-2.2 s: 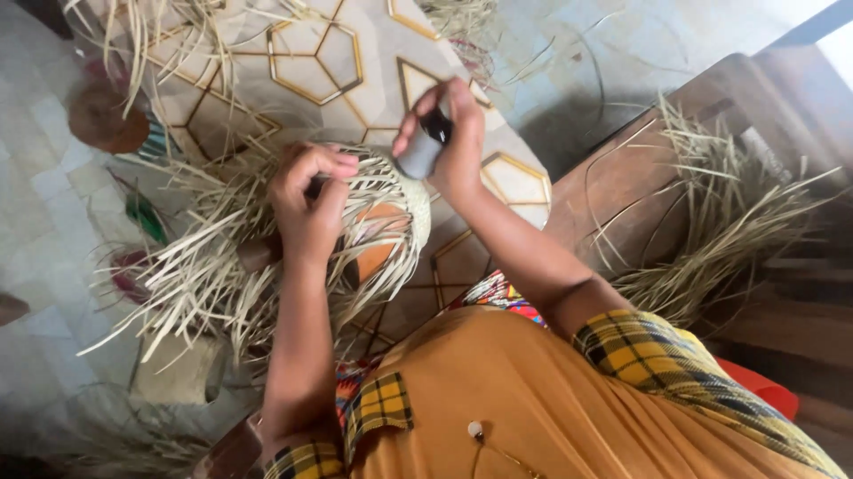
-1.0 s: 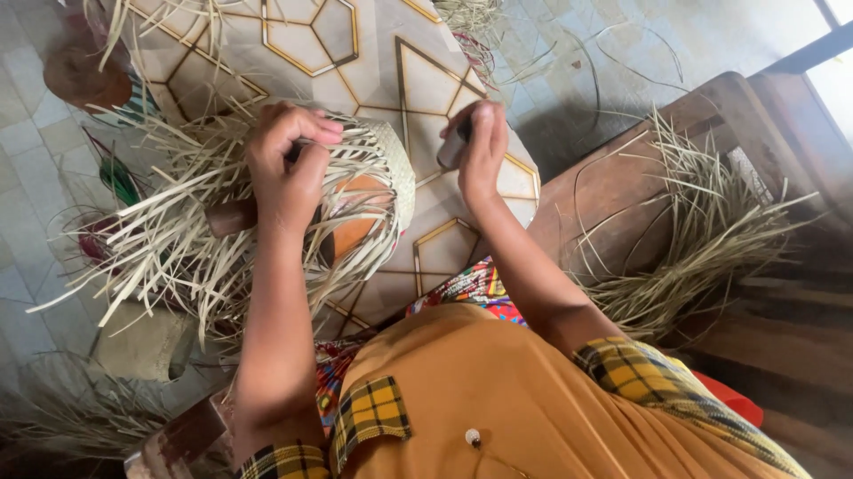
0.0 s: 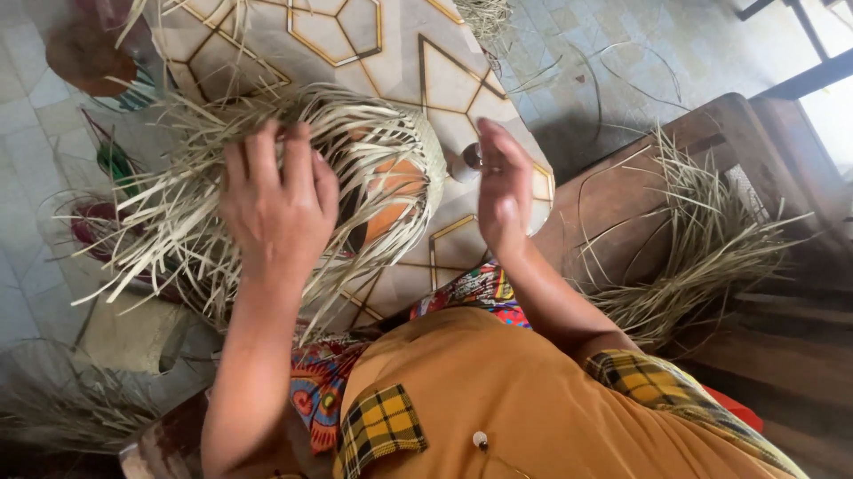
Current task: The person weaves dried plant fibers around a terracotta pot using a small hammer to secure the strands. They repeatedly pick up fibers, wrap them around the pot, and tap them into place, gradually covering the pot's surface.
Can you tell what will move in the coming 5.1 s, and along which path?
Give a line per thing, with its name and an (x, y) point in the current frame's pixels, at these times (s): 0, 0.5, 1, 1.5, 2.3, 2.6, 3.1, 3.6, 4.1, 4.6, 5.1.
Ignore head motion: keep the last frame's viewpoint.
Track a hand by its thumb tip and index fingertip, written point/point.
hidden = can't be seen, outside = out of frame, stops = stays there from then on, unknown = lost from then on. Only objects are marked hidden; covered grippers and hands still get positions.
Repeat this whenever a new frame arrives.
terracotta-colored pot form with wooden handle and partly woven straw cover: (369, 184) (362, 178) (365, 173) (363, 158) (373, 145) (371, 144) (366, 145) (367, 150) (365, 169) stops
small dark glass bottle with gray label and white cap: (469, 161) (469, 161) (469, 161) (479, 149) (499, 140) (482, 117) (436, 53) (419, 54) (427, 78) (442, 109) (462, 148)
left hand: (310, 152)/(302, 129) (289, 182)/(283, 226) (295, 168)/(288, 158) (501, 195)/(520, 158) (446, 145)/(427, 111) (401, 97)/(409, 111) (358, 105)/(389, 90) (356, 109)/(385, 94) (355, 118)/(380, 106) (355, 119)/(380, 116) (351, 123)/(378, 114)
right hand: (505, 205)/(496, 140) (442, 118)/(406, 98) (450, 112)/(426, 88) (474, 145)/(477, 130) (558, 98)/(503, 119) (560, 104)/(501, 95) (487, 19)/(451, 32) outside/(427, 22) (460, 35)/(440, 51) (484, 74)/(457, 87) (487, 135)/(457, 140)

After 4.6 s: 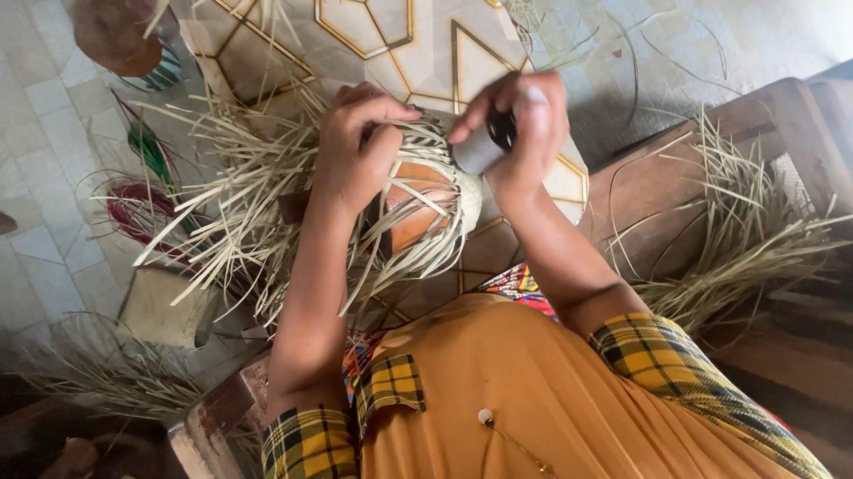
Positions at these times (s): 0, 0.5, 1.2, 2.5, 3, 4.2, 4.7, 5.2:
terracotta-colored pot form with wooden handle and partly woven straw cover: (404, 197) (406, 190) (404, 201) (404, 199) (405, 200) (410, 185) (433, 185) (414, 180)
small dark glass bottle with gray label and white cap: (490, 140) (505, 175) (510, 192) (491, 117) (499, 142) (518, 245) (592, 139) (509, 114)
left hand: (390, 129)/(416, 124) (386, 132)/(413, 121) (388, 133)/(405, 133) (387, 125)/(403, 130) (391, 122)/(404, 129) (327, 187)/(325, 206) (559, 177)/(531, 109) (482, 187)/(441, 112)
right hand: (537, 100)/(504, 107) (535, 160)/(499, 159) (548, 179)/(511, 174) (530, 59)/(505, 77) (544, 106)/(515, 113) (509, 210)/(478, 166) (680, 94)/(604, 105) (558, 49)/(496, 86)

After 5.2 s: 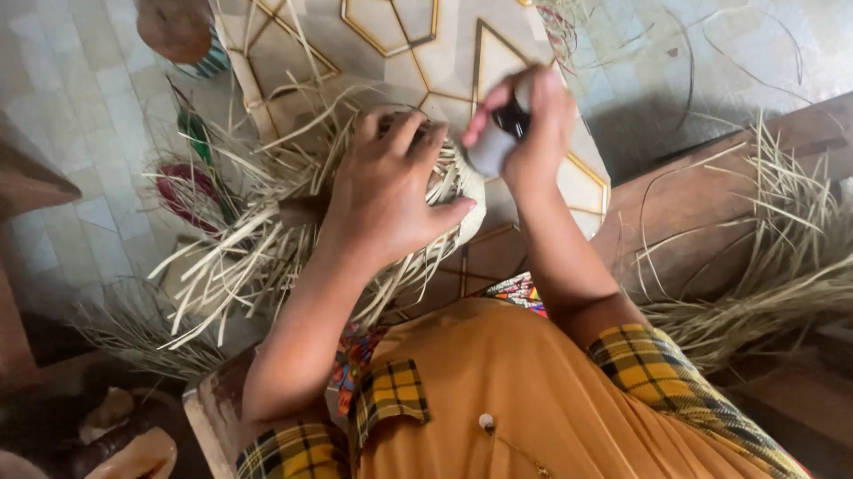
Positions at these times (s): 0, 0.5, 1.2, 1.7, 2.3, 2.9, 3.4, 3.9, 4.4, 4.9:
small dark glass bottle with gray label and white cap: (503, 133) (490, 113) (507, 138) (511, 163) (507, 222) (510, 190) (521, 216) (510, 211) (513, 216) (518, 217)
left hand: (474, 204)/(436, 127) (475, 203)/(435, 122) (469, 189)/(434, 125) (448, 175)/(432, 129) (451, 188)/(432, 132) stops
right hand: (547, 74)/(489, 105) (534, 50)/(489, 81) (552, 94)/(506, 116) (560, 131)/(512, 137) (547, 218)/(506, 204) (560, 171)/(516, 165) (568, 209)/(522, 197) (568, 207)/(511, 190) (561, 205)/(515, 195) (558, 204)/(518, 197)

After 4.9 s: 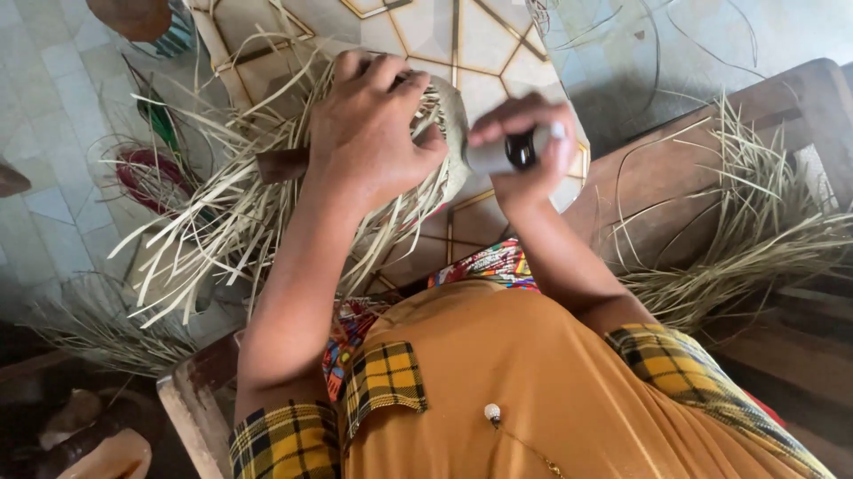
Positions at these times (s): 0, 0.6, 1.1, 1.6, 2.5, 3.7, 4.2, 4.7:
terracotta-colored pot form with wooden handle and partly woven straw cover: (388, 141) (378, 140) (384, 138) (389, 137) (391, 149) (392, 133) (391, 117) (393, 117)
small dark glass bottle with gray label and white cap: (512, 150) (488, 180) (495, 150) (486, 77) (513, 168) (560, 105) (467, 28) (456, 22)
left hand: (436, 130)/(417, 79) (436, 136)/(413, 90) (440, 134)/(419, 78) (434, 125)/(423, 80) (374, 230)/(350, 128) (495, 112)/(501, 58) (415, 83)/(419, 61) (411, 94)/(418, 54)
right hand: (552, 131)/(511, 132) (526, 177)/(480, 161) (542, 138)/(491, 131) (543, 25)/(482, 48) (531, 107)/(477, 113) (632, 55)/(560, 71) outside outside

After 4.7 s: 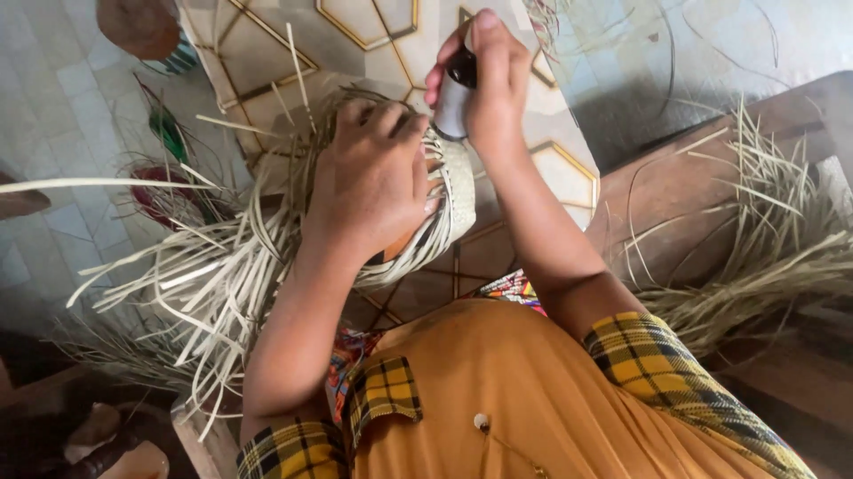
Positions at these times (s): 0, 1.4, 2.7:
terracotta-colored pot form with wooden handle and partly woven straw cover: (395, 186) (382, 200) (381, 205)
small dark glass bottle with gray label and white cap: (457, 93) (496, 196) (508, 237)
left hand: (413, 156)/(420, 117) (412, 160)/(405, 139) (410, 154)/(411, 130)
right hand: (488, 17)/(441, 60) (540, 174)/(495, 170) (555, 220)/(505, 211)

